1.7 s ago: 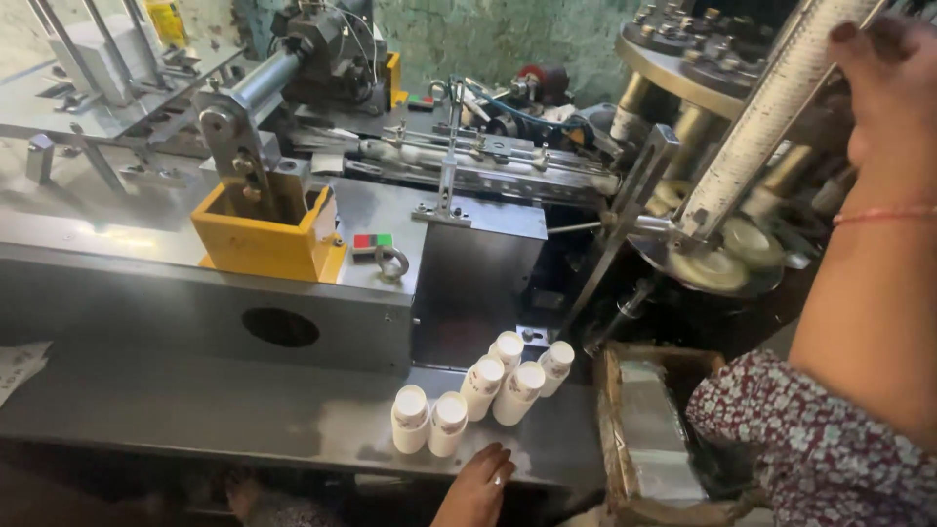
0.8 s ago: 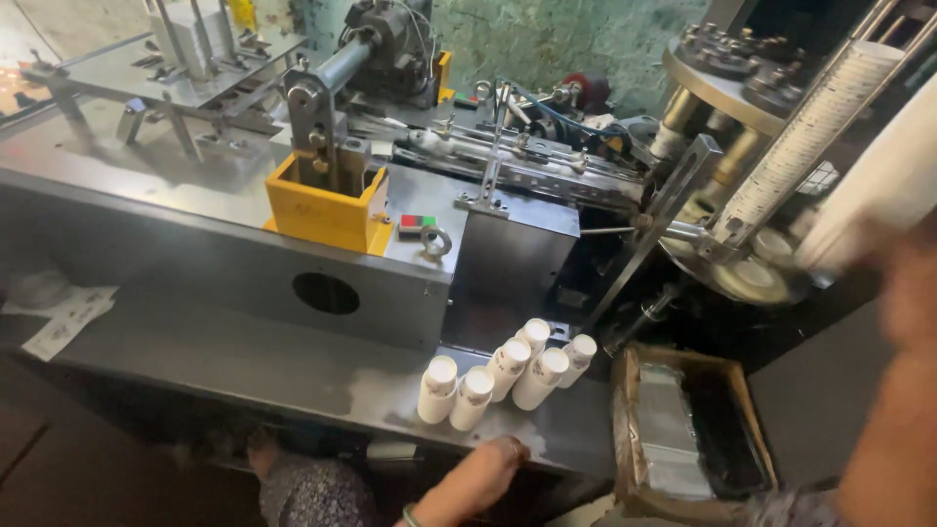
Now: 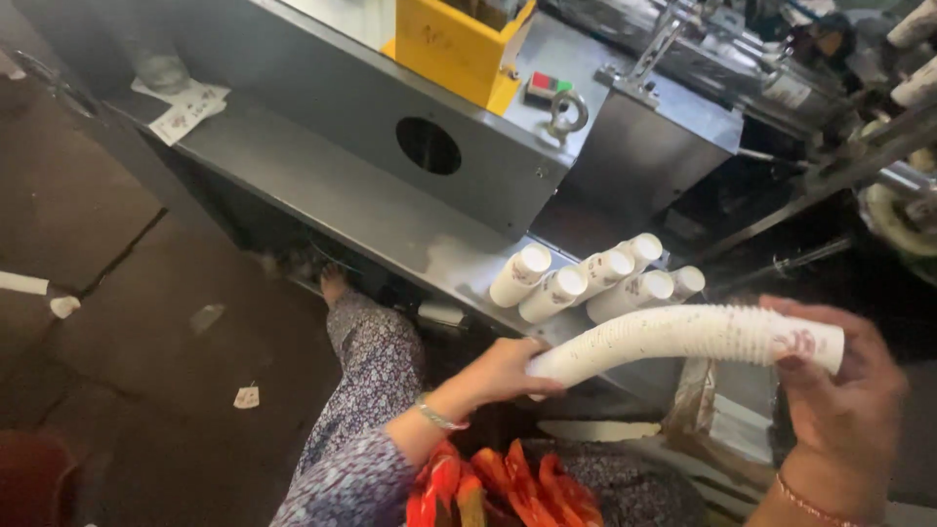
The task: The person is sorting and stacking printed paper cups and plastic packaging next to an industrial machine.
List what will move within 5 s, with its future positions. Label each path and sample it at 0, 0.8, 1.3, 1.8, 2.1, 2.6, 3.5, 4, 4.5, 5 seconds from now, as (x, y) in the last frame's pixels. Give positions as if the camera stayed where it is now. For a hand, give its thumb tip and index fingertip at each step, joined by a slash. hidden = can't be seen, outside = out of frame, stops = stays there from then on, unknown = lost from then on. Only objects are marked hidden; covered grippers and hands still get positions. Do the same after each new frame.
long stack of printed paper cups: (685, 332) (646, 334) (641, 321) (641, 322) (643, 317) (638, 366) (592, 332) (589, 318) (592, 317) (699, 302)
left hand: (560, 386)/(554, 350) (546, 352)/(542, 350) (562, 341)/(557, 353) (567, 342)/(562, 358) (570, 337)/(569, 359) (575, 366)/(564, 367) (563, 308)/(569, 296) (560, 341)/(557, 347) (568, 336)/(565, 354) (562, 342)/(552, 361)
right hand: (778, 352)/(789, 320) (598, 347)/(609, 313) (588, 338)/(593, 304) (587, 336)/(596, 303) (589, 329)/(595, 301) (596, 374)/(618, 348) (562, 352)/(572, 325) (585, 331)/(601, 295) (583, 329)/(604, 295) (672, 308)/(701, 283)

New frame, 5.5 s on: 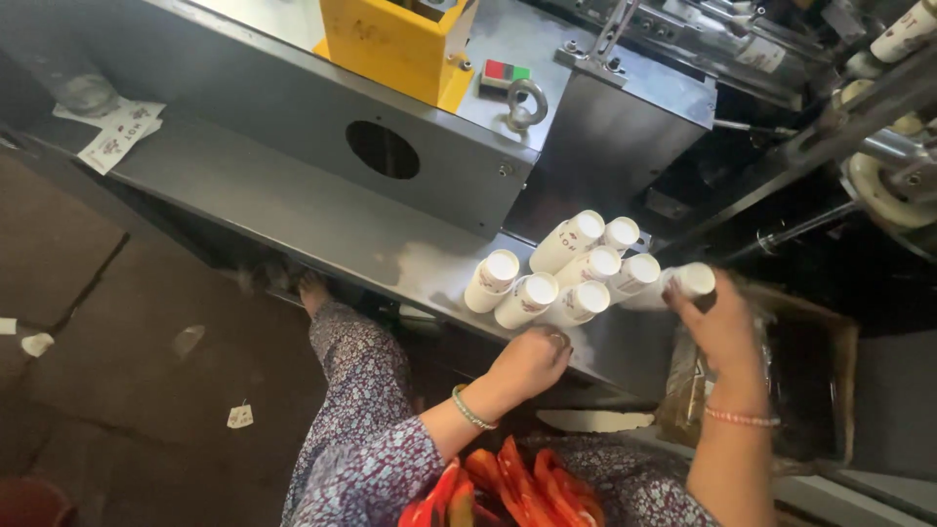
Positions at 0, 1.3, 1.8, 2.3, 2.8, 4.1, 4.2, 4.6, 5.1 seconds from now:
stack of printed paper cups: hidden hidden outside outside outside (615, 310) (615, 305) (615, 303) (606, 296)
left hand: (569, 352)/(564, 353) (549, 347)/(541, 349) (605, 330)/(608, 328) (610, 336)/(610, 332) (615, 325)/(619, 328) (542, 337)/(532, 328) (538, 332)/(531, 332) (556, 325)/(548, 338) (555, 323)/(555, 339)
right hand: (667, 289)/(691, 271) (598, 343)/(604, 317) outside unknown

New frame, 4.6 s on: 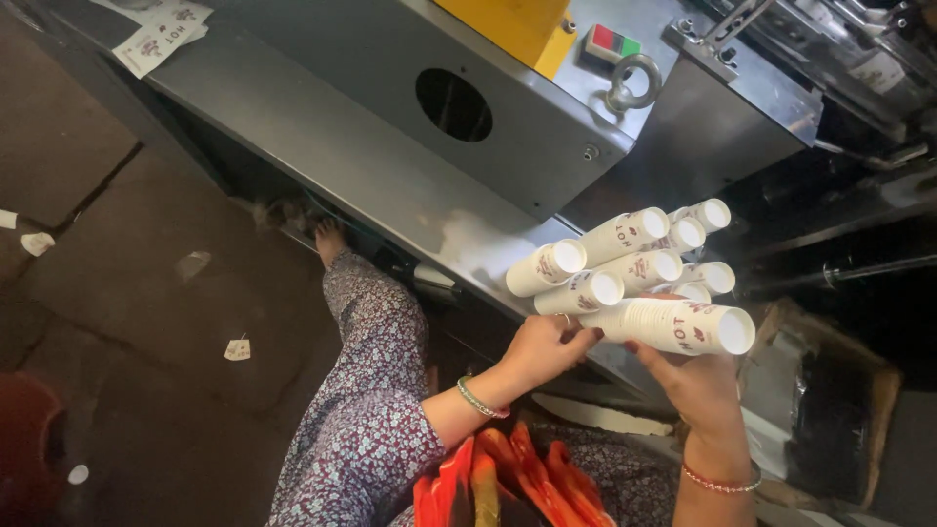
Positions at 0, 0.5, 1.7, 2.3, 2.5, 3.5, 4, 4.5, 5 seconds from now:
stack of printed paper cups: (668, 325) (658, 314) (785, 369) (657, 313) (657, 308) (798, 341) (655, 346) (626, 327) (624, 321)
left hand: (598, 334)/(582, 344) (596, 331)/(590, 346) (586, 351)/(562, 358) (588, 331)/(576, 339) (595, 329)/(582, 342) (582, 330)/(569, 350) (573, 345)/(569, 349) (573, 343)/(569, 347) (551, 353)/(549, 363)
right hand: (634, 342)/(652, 303) (624, 339)/(639, 308) (699, 362)/(724, 321) (634, 333)/(653, 297) (626, 330)/(647, 298) (734, 336)/(783, 316) (625, 359)/(652, 350) (640, 352)/(655, 324) outside

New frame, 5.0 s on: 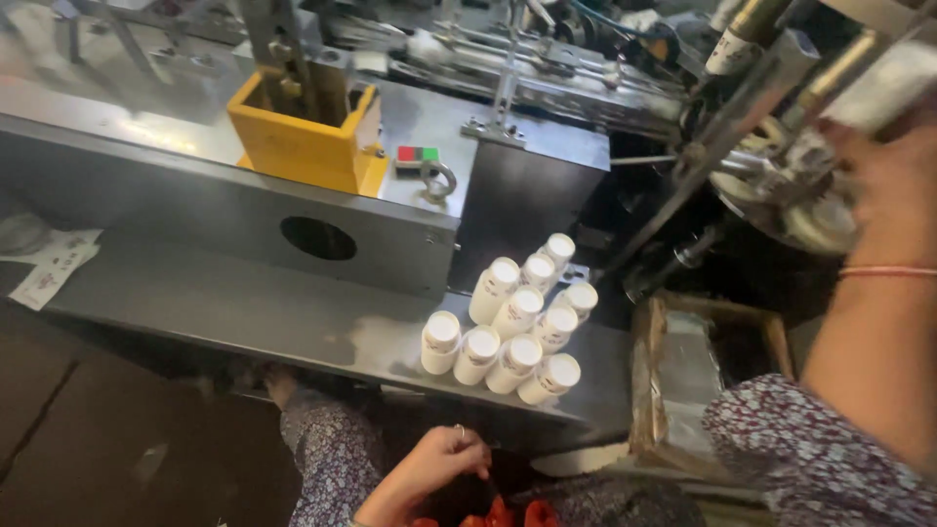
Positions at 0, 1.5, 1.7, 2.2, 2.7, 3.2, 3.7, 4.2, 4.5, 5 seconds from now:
stack of printed paper cups: (886, 88) (590, 426) (569, 400) (565, 398) (626, 382) (552, 402) (525, 389) (513, 394) (488, 408) (498, 398)
short stack of printed paper cups: hidden hidden hidden hidden hidden hidden hidden hidden (512, 398) (576, 395)
left hand: (480, 447)/(484, 458) (522, 428)/(549, 448) (513, 440)/(527, 426) (514, 448)/(536, 423) (519, 451)/(538, 424) (490, 420)/(493, 405) (466, 438)/(472, 416) (472, 446)/(491, 418) (478, 444)/(490, 422) (464, 439)/(465, 423)
right hand: (839, 130)/(866, 110) (578, 451)/(582, 399) (561, 422)/(569, 374) (562, 421)/(572, 373) (600, 405)/(617, 359) (558, 423)/(567, 375) (520, 413)/(527, 363) (513, 417)/(522, 366) (542, 411)/(552, 359) (605, 411)/(635, 385)

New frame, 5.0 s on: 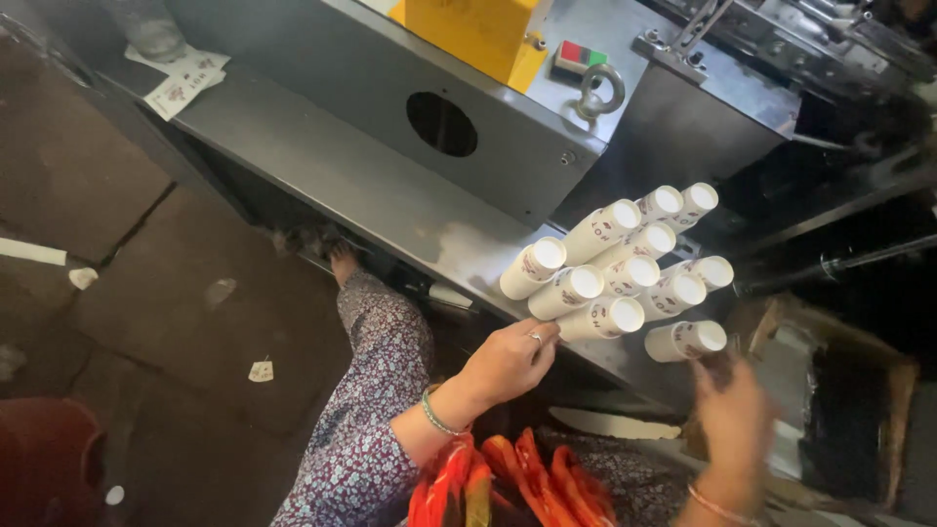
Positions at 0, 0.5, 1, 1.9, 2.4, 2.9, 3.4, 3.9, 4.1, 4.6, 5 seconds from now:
stack of printed paper cups: (602, 319) (600, 330) (610, 366) (638, 371) (625, 379) (645, 382) (662, 385) (664, 391) (672, 393) (677, 405) (596, 322)
left hand: (554, 346)/(559, 332) (585, 360)/(575, 314) (595, 392)/(586, 357) (592, 395)/(591, 345) (590, 401)/(593, 348) (597, 407)/(593, 353) (588, 400)/(594, 353) (604, 408)/(605, 354) (601, 402)/(601, 350) (589, 384)/(599, 353) (551, 361)/(572, 351)
right hand: (691, 366)/(731, 351) (573, 360)/(592, 337) (618, 387)/(622, 351) (646, 391)/(659, 348) (624, 402)/(640, 358) (625, 398)/(648, 356) (655, 397)/(678, 355) (642, 402)/(654, 365) (637, 398)/(655, 364) (621, 410)/(636, 361) (575, 346)/(587, 320)

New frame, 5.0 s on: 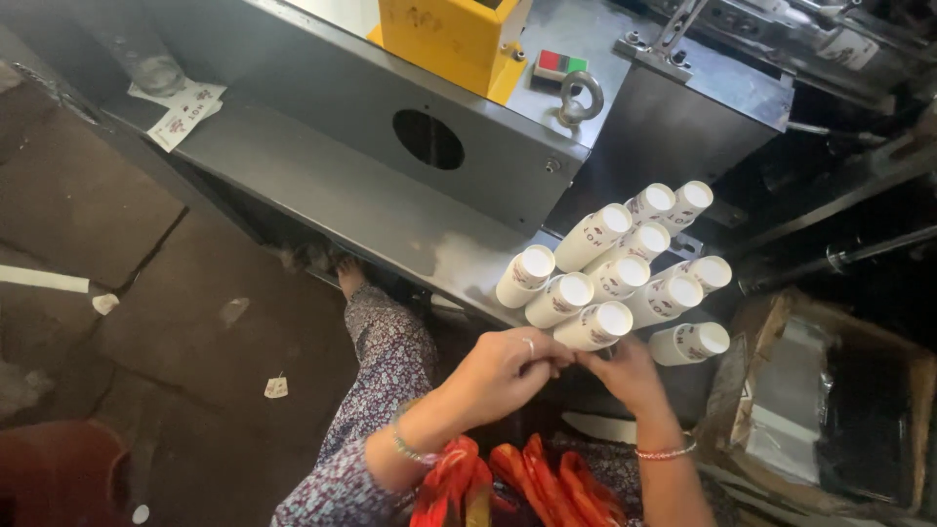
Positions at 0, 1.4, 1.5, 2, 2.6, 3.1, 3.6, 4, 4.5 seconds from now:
stack of printed paper cups: (662, 300) (663, 282) (668, 291) (640, 354) (645, 346) stops
clear plastic bag: hidden hidden hidden hidden (785, 369) (713, 431) (660, 440) (633, 427) (635, 468)
left hand: (546, 368)/(566, 357) (489, 500)/(501, 481) (585, 405)/(591, 388) (600, 350)/(611, 340) (601, 378)/(610, 364) (654, 402)/(658, 386) (628, 370)/(641, 402) (620, 390)/(604, 400) (632, 433)/(656, 424)
right hand: (576, 352)/(587, 325) (681, 281)/(706, 265) (673, 294)/(701, 282) (646, 368)/(672, 354) (764, 397)/(767, 376) (729, 453)/(723, 431) (688, 473)/(674, 469) (663, 386)/(659, 375) (622, 449)/(625, 413)

